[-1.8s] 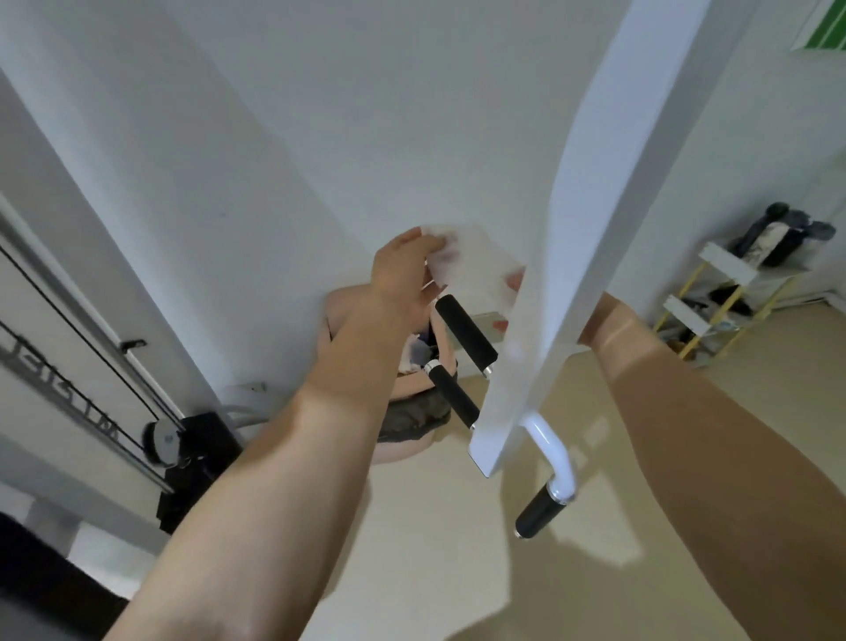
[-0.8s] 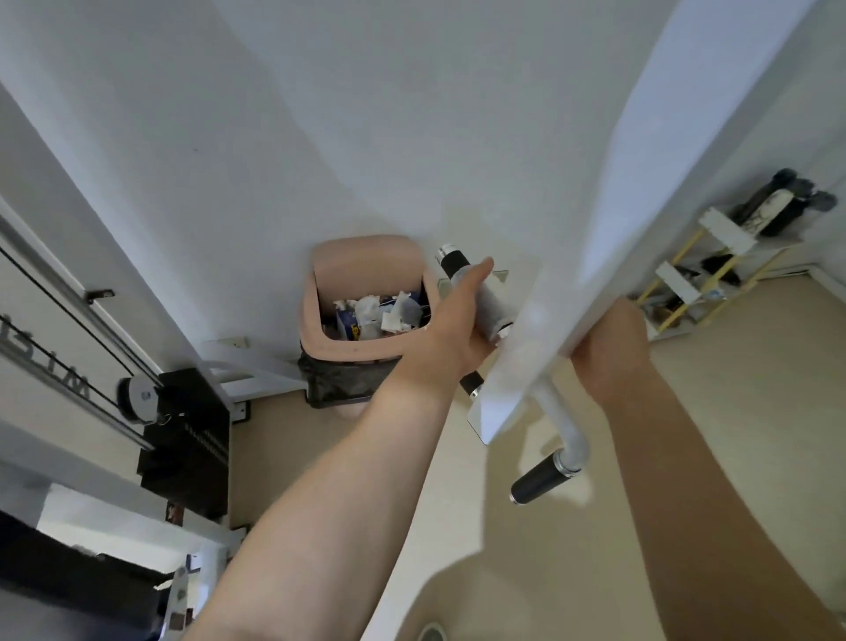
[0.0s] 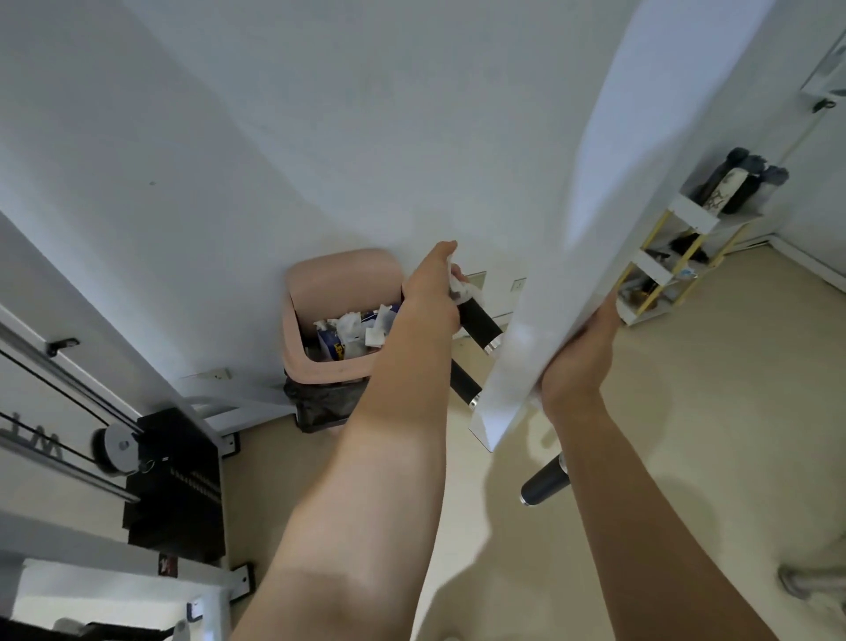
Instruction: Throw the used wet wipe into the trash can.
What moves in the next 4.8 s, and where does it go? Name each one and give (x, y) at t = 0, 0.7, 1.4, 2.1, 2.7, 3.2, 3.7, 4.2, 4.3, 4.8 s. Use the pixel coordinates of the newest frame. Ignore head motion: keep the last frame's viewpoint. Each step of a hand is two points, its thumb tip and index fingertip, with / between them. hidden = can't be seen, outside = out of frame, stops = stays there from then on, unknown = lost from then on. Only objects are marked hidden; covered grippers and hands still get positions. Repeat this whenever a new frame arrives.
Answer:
white wet wipe: (459, 286) (435, 280) (466, 309) (450, 286) (461, 296) (466, 302) (473, 298) (459, 294) (470, 300) (448, 281)
left hand: (457, 243)/(453, 265) (477, 273)/(465, 289) (516, 309)/(503, 320) (485, 287)/(478, 301) (477, 273)/(466, 290) (505, 303)/(494, 324) (488, 288)/(477, 290) (500, 302)/(479, 314) (518, 310)/(500, 322) (472, 267)/(461, 275)
right hand: (596, 285)/(550, 278) (588, 295)/(554, 291) (596, 296)/(553, 293) (590, 298)/(551, 303) (587, 296)/(542, 299) (595, 286)/(552, 296) (588, 293)/(543, 297) (593, 293)/(548, 294) (594, 289)/(550, 288) (592, 291)/(549, 284)

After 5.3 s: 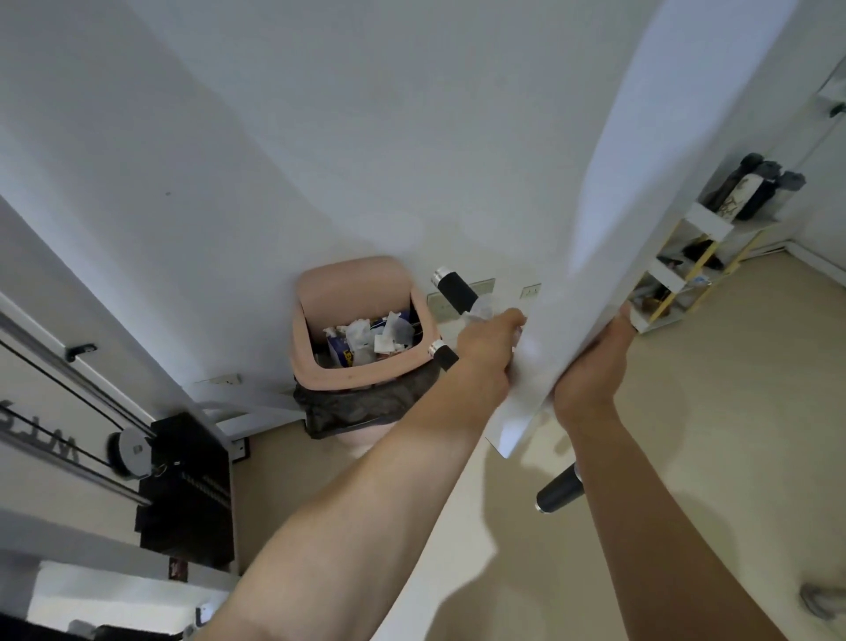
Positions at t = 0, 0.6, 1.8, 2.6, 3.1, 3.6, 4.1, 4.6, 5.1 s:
white wet wipe: (481, 311) (478, 292) (480, 335) (424, 414) (412, 430) (417, 412) (436, 362) (442, 389) (445, 386)
left hand: (529, 317)/(514, 323) (487, 289)/(476, 290) (495, 315)/(509, 333) (408, 428)/(418, 404) (370, 436)/(393, 432) (397, 440)/(402, 430) (433, 373)/(431, 366) (451, 377)/(438, 383) (448, 370)/(458, 382)
right hand: (606, 303)/(559, 293) (602, 307)/(558, 302) (609, 302)/(560, 303) (441, 447)/(449, 425) (416, 436)/(413, 425) (431, 397)/(428, 377) (456, 355)/(470, 354) (456, 476)/(448, 457) (537, 435)/(531, 428)

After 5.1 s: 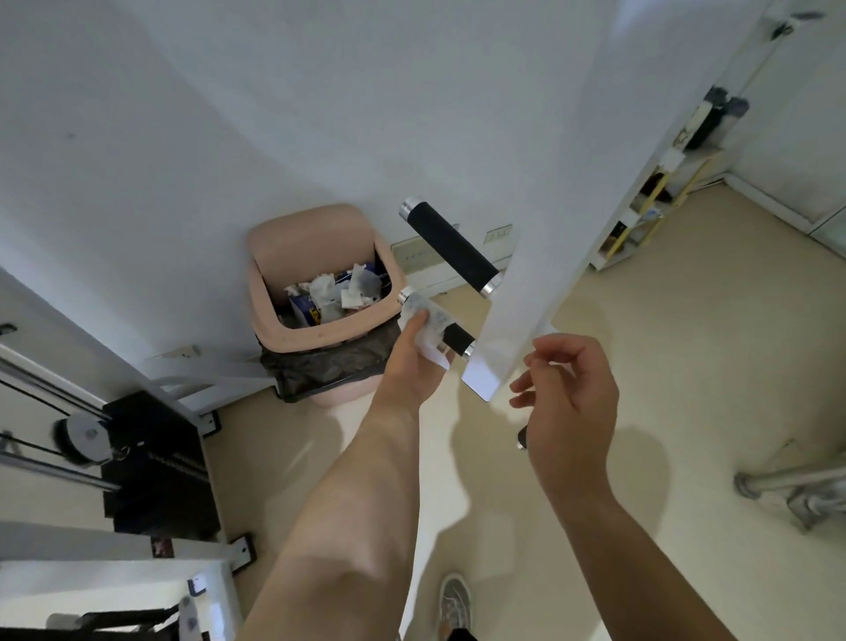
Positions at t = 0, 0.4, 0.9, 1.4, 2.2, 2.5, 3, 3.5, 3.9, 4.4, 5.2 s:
white wet wipe: (428, 328) (420, 324) (429, 316) (436, 308) (463, 323) (444, 315) (433, 297) (458, 324) (459, 318) (432, 317) (457, 330)
left hand: (431, 310)/(440, 323) (420, 317)/(431, 315) (430, 320)/(435, 314) (449, 290)/(450, 289) (495, 324)/(490, 332) (485, 306)/(476, 317) (440, 280)/(439, 290) (495, 314)/(479, 330) (503, 319)/(490, 330) (453, 285)/(435, 311) (490, 313)/(479, 331)
right hand: (542, 358)/(537, 350) (528, 263)/(588, 245) (525, 245)/(576, 218) (516, 252)/(565, 237) (527, 251)/(583, 234) (521, 248)/(569, 248) (525, 244)/(570, 252) (534, 254)/(581, 244) (539, 254)/(586, 243) (530, 255)/(573, 256) (534, 249)/(580, 255)

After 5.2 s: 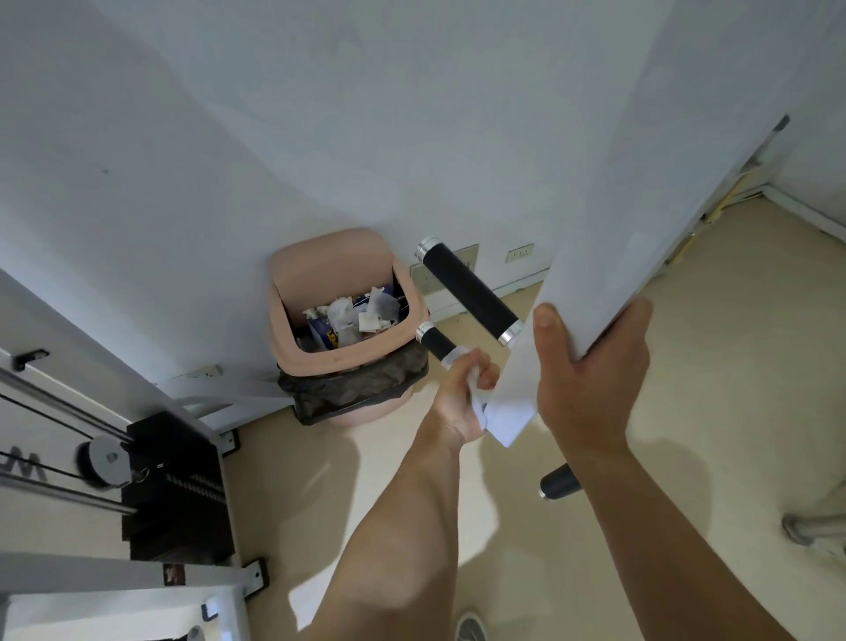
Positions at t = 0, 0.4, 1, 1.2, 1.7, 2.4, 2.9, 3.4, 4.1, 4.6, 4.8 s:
white wet wipe: (468, 373) (452, 352) (459, 353) (449, 352) (436, 340) (462, 365) (440, 370) (418, 354) (411, 353) (436, 391) (438, 407)
left hand: (502, 356)/(491, 373) (457, 317)/(464, 331) (499, 339)/(491, 355) (490, 338)/(487, 355) (449, 323)/(454, 334) (491, 356)/(478, 364) (460, 348)/(450, 368) (436, 324)/(438, 340) (434, 343)/(432, 352) (464, 386)/(472, 394) (434, 393)/(450, 409)
right hand: (543, 307)/(596, 311) (537, 309)/(581, 319) (548, 300)/(587, 303) (539, 299)/(582, 304) (541, 305)/(585, 307) (545, 302)/(583, 302) (539, 311)/(578, 310) (527, 322)/(573, 330) (526, 330)/(573, 342) (526, 329)/(571, 344) (523, 337)/(560, 342)

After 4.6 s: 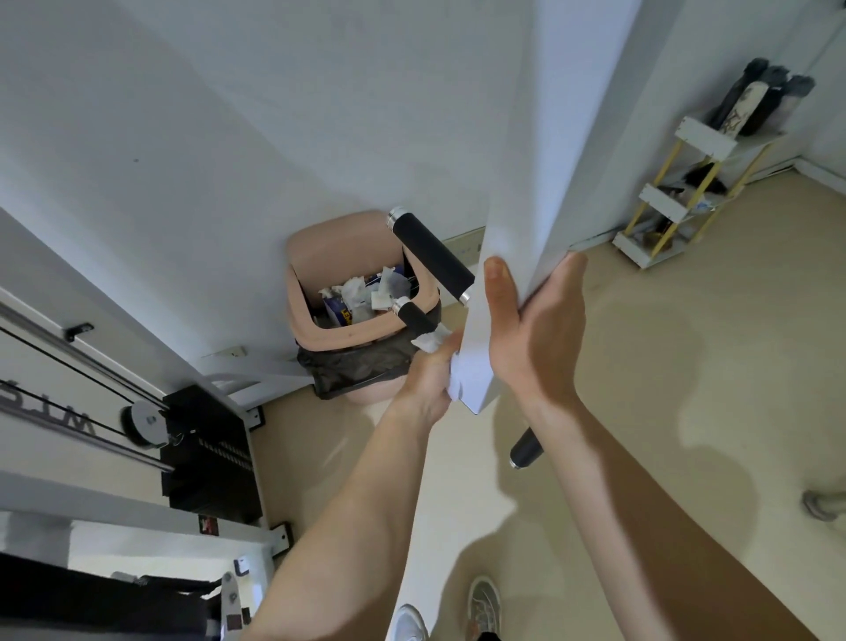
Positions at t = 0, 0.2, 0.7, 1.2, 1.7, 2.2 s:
white wet wipe: (435, 341) (436, 354) (412, 358) (383, 361) (323, 397) (331, 328)
left hand: (459, 335)/(468, 344) (432, 342)/(447, 356) (398, 346)/(387, 365) (327, 368)/(340, 372) (325, 395)/(320, 390) (309, 328)/(311, 322)
right hand: (492, 255)/(537, 272) (489, 261)/(529, 273) (437, 418)/(443, 399) (407, 413)/(411, 398) (329, 388)/(325, 381) (340, 333)/(339, 328)

